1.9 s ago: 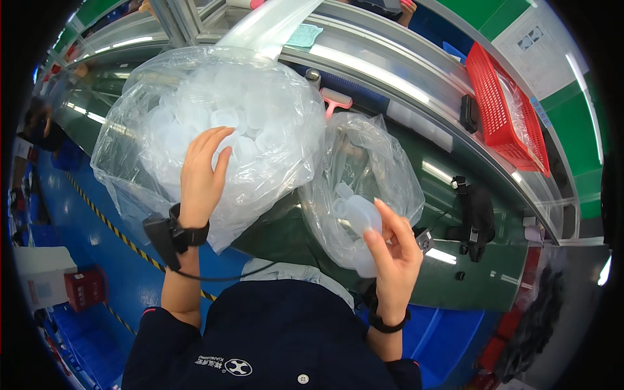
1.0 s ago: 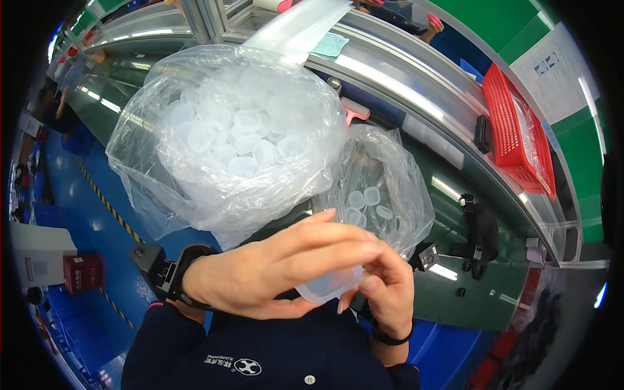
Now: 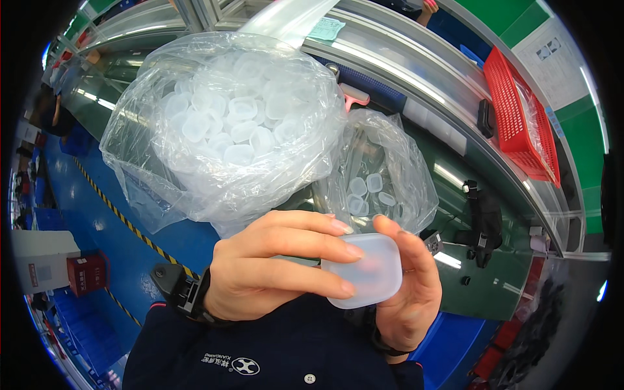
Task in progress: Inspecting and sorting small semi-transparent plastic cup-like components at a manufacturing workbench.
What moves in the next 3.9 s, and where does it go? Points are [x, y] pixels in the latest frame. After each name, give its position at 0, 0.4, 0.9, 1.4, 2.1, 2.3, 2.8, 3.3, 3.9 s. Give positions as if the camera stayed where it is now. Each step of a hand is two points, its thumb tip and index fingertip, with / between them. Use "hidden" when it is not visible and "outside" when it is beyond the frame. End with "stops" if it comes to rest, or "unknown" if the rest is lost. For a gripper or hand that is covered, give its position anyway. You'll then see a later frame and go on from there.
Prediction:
translucent plastic cup: [364, 270] [369, 275] [363, 267] [360, 278] [350, 296] [369, 299] [373, 270] [344, 291] [363, 316]
translucent plastic cup: hidden hidden hidden hidden hidden hidden hidden [315, 241] [353, 261]
left hand: [327, 278]/[338, 280] [332, 291]/[337, 226] [256, 152]/[257, 127] [347, 279]/[361, 264] [214, 263]/[219, 252] [226, 226]/[225, 209] [260, 141]/[266, 123] [301, 243]/[313, 202] [330, 315]/[332, 210]
right hand: [382, 311]/[409, 233] [366, 313]/[443, 217] [362, 302]/[410, 227] [343, 290]/[379, 238] [356, 324]/[396, 256] [387, 301]/[385, 263] [396, 246]/[370, 246] [327, 269]/[333, 230] [376, 287]/[367, 260]

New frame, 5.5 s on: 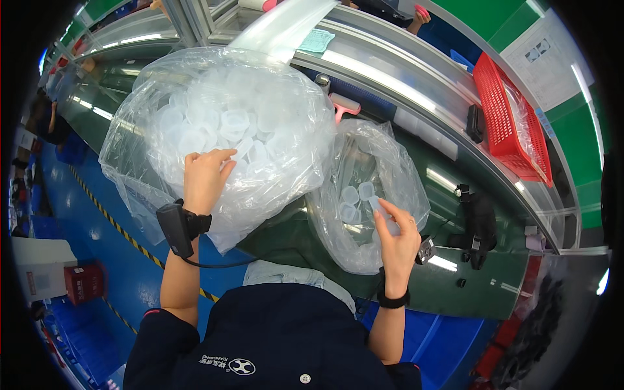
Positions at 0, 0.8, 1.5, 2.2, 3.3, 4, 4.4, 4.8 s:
translucent plastic cup: hidden [331, 252] [344, 277] [348, 273] [353, 273] [346, 272] [346, 272] [354, 291]
left hand: [230, 164]/[231, 151] [303, 283]/[316, 275] [308, 320]/[307, 244] [312, 291]/[317, 246] [337, 277]/[341, 236] [328, 275]/[341, 249] [332, 276]/[343, 251] [328, 302]/[346, 266]
right hand: [380, 216]/[385, 203] [368, 284]/[360, 224] [357, 308]/[376, 245] [359, 297]/[410, 227] [363, 297]/[411, 236] [359, 290]/[405, 247] [356, 289]/[400, 251] [369, 299]/[411, 264]

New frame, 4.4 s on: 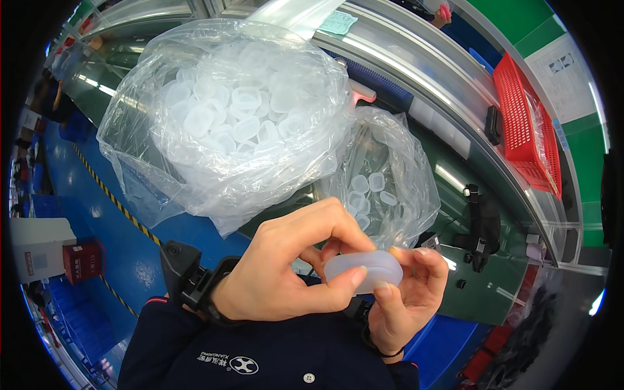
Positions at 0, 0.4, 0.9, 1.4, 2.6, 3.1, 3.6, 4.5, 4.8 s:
translucent plastic cup: [364, 271] [373, 293] [364, 288] [376, 265] [361, 322] [361, 322] [373, 317] [350, 320] [351, 320]
translucent plastic cup: hidden hidden hidden hidden [372, 274] [369, 275] [354, 279] [332, 297] [331, 314]
left hand: [349, 275]/[362, 248] [347, 306]/[367, 266] [356, 297]/[372, 262] [258, 133]/[262, 115] [341, 311]/[356, 230] [331, 305]/[350, 233] [356, 337]/[382, 239] [361, 289]/[377, 278] [349, 312]/[370, 292]
right hand: [372, 289]/[421, 252] [385, 301]/[431, 267] [376, 307]/[425, 280] [394, 242]/[380, 229] [389, 299]/[393, 257] [387, 314]/[392, 261] [361, 312]/[394, 235] [360, 302]/[388, 235] [362, 320]/[389, 242]

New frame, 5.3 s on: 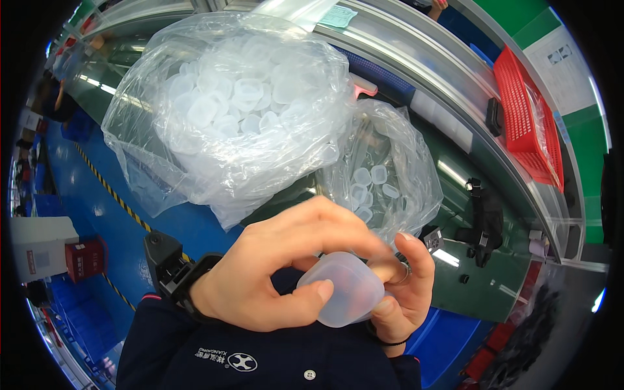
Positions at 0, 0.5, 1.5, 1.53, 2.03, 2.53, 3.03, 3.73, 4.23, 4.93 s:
translucent plastic cup: [356, 304] [357, 304] [364, 286] [360, 292] [370, 316] [355, 276] hidden hidden hidden hidden
translucent plastic cup: [341, 290] [346, 267] [351, 233] [354, 241] [370, 275] [356, 237] [357, 292] [351, 286] [362, 317] [359, 320]
left hand: [346, 299]/[363, 270] [348, 293]/[364, 268] [338, 267]/[363, 243] [332, 262]/[363, 239] [360, 298]/[375, 225] [346, 230]/[353, 204] [358, 270]/[357, 252] [354, 299]/[356, 271] [347, 311]/[368, 292] [342, 315]/[362, 297]
right hand: [368, 307]/[397, 228] [374, 289]/[393, 209] [368, 274]/[388, 208] [362, 283]/[380, 212] [390, 289]/[399, 220] [364, 242]/[384, 216] [381, 279]/[376, 264] [373, 270]/[368, 262] [387, 291]/[372, 290] [383, 293]/[370, 289]

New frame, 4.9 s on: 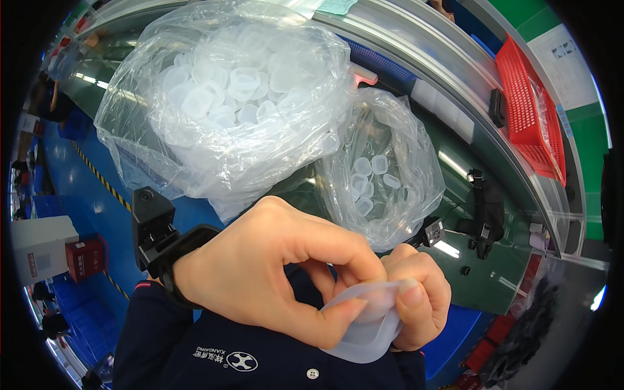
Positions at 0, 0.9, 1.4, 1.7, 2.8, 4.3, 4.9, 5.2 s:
translucent plastic cup: [364, 320] [362, 330] [355, 318] [349, 306] [349, 303] [359, 318] [386, 254] [389, 265]
left hand: [347, 315]/[368, 296] [338, 327]/[368, 306] [356, 325]/[367, 297] [357, 306]/[364, 279] [360, 305]/[362, 279] [352, 299]/[365, 293] [367, 301]/[381, 182] [351, 304]/[370, 221]
right hand: [390, 291]/[375, 286] [396, 304]/[370, 303] [380, 298]/[370, 290] [375, 287]/[367, 276] [374, 284]/[366, 274] [409, 293]/[378, 297] [399, 257]/[407, 225] [430, 298]/[419, 241]

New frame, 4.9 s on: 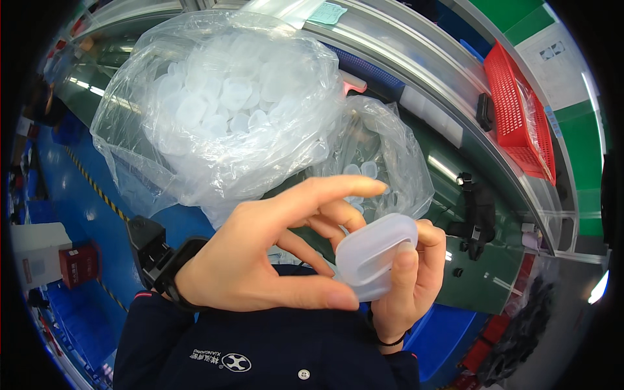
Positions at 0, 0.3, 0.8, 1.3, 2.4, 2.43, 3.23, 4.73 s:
translucent plastic cup: hidden [371, 317] [360, 308] [374, 282] [367, 325] [367, 325] [354, 304] hidden
translucent plastic cup: [375, 256] [377, 267] [361, 258] [377, 232] [379, 253] [379, 253] [353, 226] [290, 184]
left hand: [358, 301]/[368, 189] [343, 304]/[358, 225] [369, 253]/[378, 230] [360, 238]/[392, 210] [354, 301]/[386, 187] [352, 299]/[387, 187] [329, 263]/[362, 179] [240, 94]/[234, 84]
right hand: [388, 259]/[395, 229] [418, 297]/[407, 243] [388, 282]/[390, 245] [405, 246]/[416, 206] [369, 298]/[430, 253] [368, 297]/[428, 253] [355, 267]/[395, 224] [397, 218]/[397, 193]

